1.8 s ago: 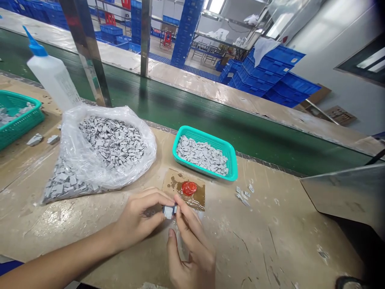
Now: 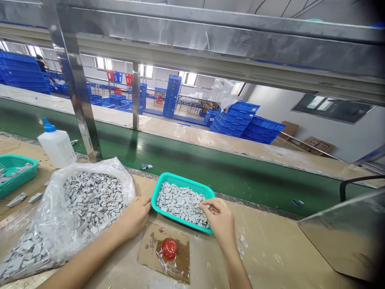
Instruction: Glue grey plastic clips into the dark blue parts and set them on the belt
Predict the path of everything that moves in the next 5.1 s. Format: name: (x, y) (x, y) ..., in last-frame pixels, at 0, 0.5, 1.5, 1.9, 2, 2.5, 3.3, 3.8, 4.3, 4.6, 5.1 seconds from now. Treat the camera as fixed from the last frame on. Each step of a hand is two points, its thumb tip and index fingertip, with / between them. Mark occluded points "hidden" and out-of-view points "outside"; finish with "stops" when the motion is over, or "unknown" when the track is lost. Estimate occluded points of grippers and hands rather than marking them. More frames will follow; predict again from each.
dark blue part with grey tip: (298, 202) (298, 202) (298, 202) (298, 202) (298, 202) (298, 202) (298, 202) (298, 202) (298, 202) (298, 202) (215, 180)
small grey plastic clip: hidden hidden hidden hidden hidden hidden hidden hidden hidden (197, 252) (223, 252)
left hand: (147, 209)/(156, 207) (148, 210)/(154, 211) (152, 203)/(147, 203) (152, 205)/(143, 202) (152, 204)/(146, 202) (152, 205)/(145, 202) (152, 204)/(145, 202) (152, 202)/(147, 198) (173, 240)/(173, 235) (194, 267)/(200, 235) (225, 179)/(224, 177)
right hand: (202, 202)/(201, 205) (211, 201)/(210, 200) (199, 211)/(190, 198) (200, 207)/(191, 200) (201, 205)/(192, 199) (200, 204)/(192, 204) (197, 203)/(195, 202) (198, 201)/(197, 198) (174, 244)/(165, 243) (208, 263)/(192, 260) (230, 256)/(222, 251)

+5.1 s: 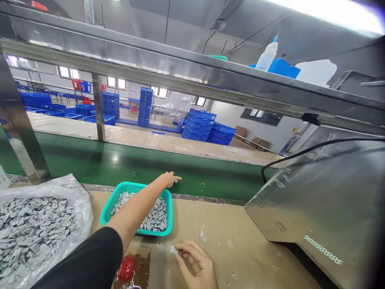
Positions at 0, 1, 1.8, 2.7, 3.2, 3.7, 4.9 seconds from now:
dark blue part with grey tip: (175, 181) (60, 266) (53, 286) outside outside (60, 286) (67, 207)
small grey plastic clip: (174, 250) (141, 266) (141, 261) outside hidden hidden hidden
left hand: (183, 179)/(183, 177) (82, 268)/(94, 249) outside/(90, 273) outside outside/(100, 277) (87, 275)/(101, 268) (80, 214)/(93, 203)
right hand: (178, 252)/(174, 250) (148, 266)/(141, 272) (146, 266)/(140, 270) outside outside (149, 223)/(141, 220) (149, 210)/(150, 213)

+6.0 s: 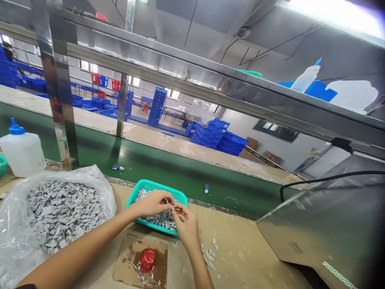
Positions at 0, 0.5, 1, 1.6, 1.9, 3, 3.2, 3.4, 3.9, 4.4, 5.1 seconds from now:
dark blue part with grey tip: (206, 189) (206, 189) (206, 189) (206, 189) (206, 189) (167, 186) (159, 186) (147, 245) (125, 276) (122, 276) (110, 247)
small grey plastic clip: (172, 208) (171, 219) (170, 232) (160, 270) (159, 269) (166, 273) (163, 270) (163, 269) (145, 280) (133, 283) hidden
left hand: (168, 203)/(170, 201) (169, 211)/(169, 206) (166, 199)/(167, 198) (165, 200)/(167, 200) (165, 200)/(166, 199) (170, 171)/(169, 169) (161, 172)/(163, 176) (150, 220)/(153, 220) outside/(132, 277) outside/(132, 279) (117, 248)/(131, 239)
right hand: (173, 209)/(170, 208) (173, 214)/(167, 213) (173, 236)/(169, 234) (166, 274)/(158, 278) (167, 274)/(158, 278) (175, 279)/(164, 283) (175, 277)/(163, 279) (172, 277)/(162, 279) outside/(147, 280) outside/(131, 284) (148, 287)/(157, 255)

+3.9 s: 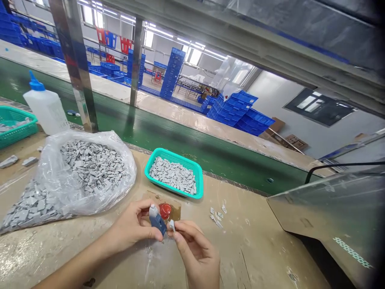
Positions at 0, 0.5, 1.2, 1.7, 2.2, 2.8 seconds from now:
dark blue part with grey tip: (157, 219) (153, 219) (146, 195) (143, 194) (175, 142) (169, 142)
small grey plastic clip: (172, 225) (161, 225) hidden hidden hidden hidden
left hand: (166, 238)/(160, 221) (164, 237)/(160, 222) (148, 198)/(158, 193) (143, 189)/(148, 201) (143, 141)/(143, 152) (162, 143)/(161, 142)
right hand: (176, 232)/(174, 225) (165, 233)/(160, 225) (174, 230)/(184, 209) (187, 180)/(184, 171) (192, 179)/(185, 178) (193, 185)/(186, 179)

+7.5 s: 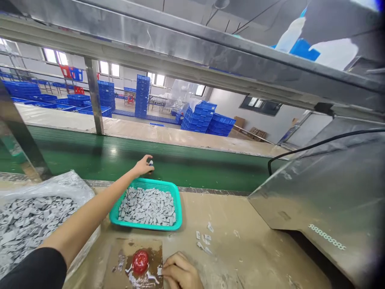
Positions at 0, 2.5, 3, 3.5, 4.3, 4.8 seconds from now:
dark blue part with grey tip: (150, 164) outside outside outside (68, 183) (68, 183)
left hand: (156, 165)/(156, 163) outside (86, 279)/(110, 264) (76, 275)/(100, 258) (108, 177)/(114, 164) (53, 173)/(40, 155)

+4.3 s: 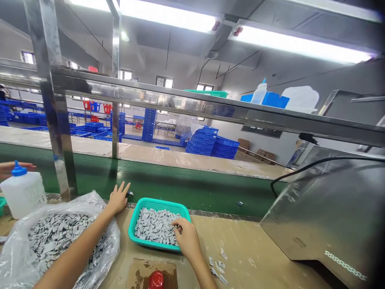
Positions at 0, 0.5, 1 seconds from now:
left hand: (124, 198)/(129, 185) (89, 192)/(82, 177) (33, 187)/(16, 190)
right hand: (178, 230)/(170, 227) (173, 226)/(172, 222) (171, 226)/(172, 223)

